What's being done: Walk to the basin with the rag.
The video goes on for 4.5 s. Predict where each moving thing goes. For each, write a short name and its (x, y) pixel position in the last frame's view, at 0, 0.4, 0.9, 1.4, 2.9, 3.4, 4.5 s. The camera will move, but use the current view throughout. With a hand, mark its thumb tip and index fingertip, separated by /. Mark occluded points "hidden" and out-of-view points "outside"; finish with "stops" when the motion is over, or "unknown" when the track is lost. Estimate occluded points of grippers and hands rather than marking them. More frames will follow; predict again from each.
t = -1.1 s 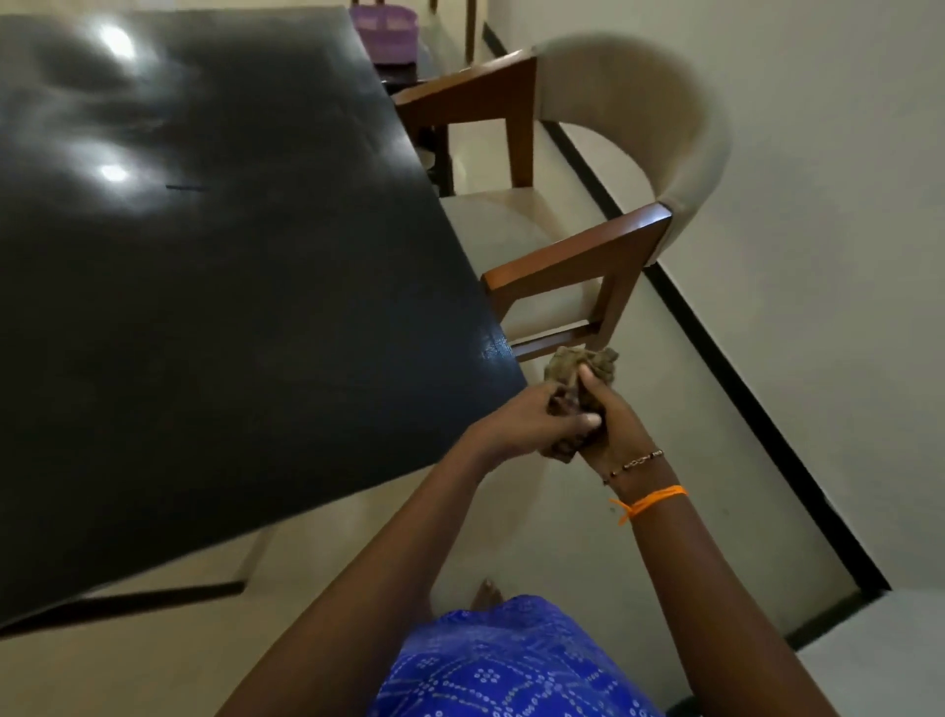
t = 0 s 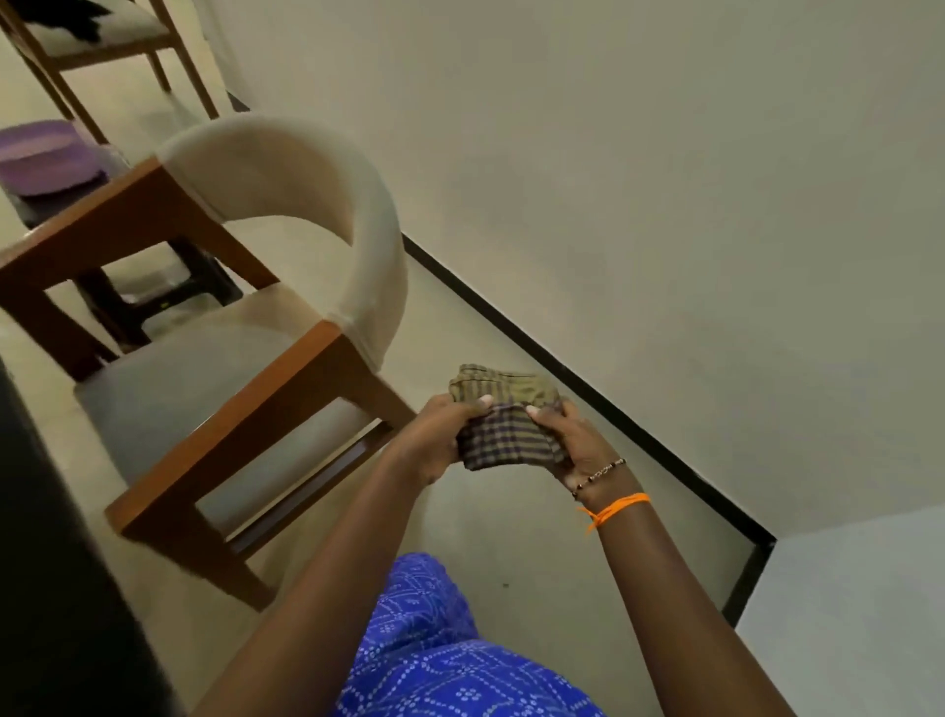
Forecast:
olive checkered rag: (506, 418) (493, 265) (442, 161) (369, 81) outside outside outside
left hand: (492, 400)/(501, 399) (485, 245)/(487, 251) (430, 144)/(428, 143) (345, 52)/(354, 59) outside outside outside
right hand: (523, 411)/(517, 395) (507, 260)/(500, 257) (449, 155)/(448, 160) (377, 83)/(369, 84) outside outside outside

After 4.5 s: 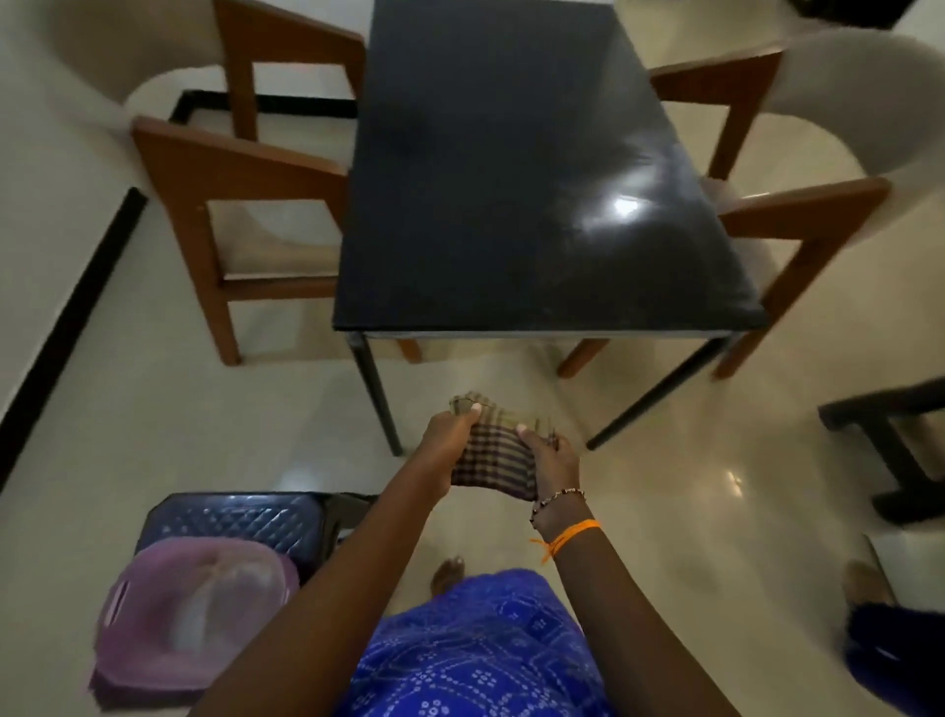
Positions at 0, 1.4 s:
olive checkered rag: (498, 448) (197, 609)
left hand: (475, 405)/(480, 419) (199, 622)/(177, 622)
right hand: (511, 431)/(520, 435) (201, 593)/(180, 575)

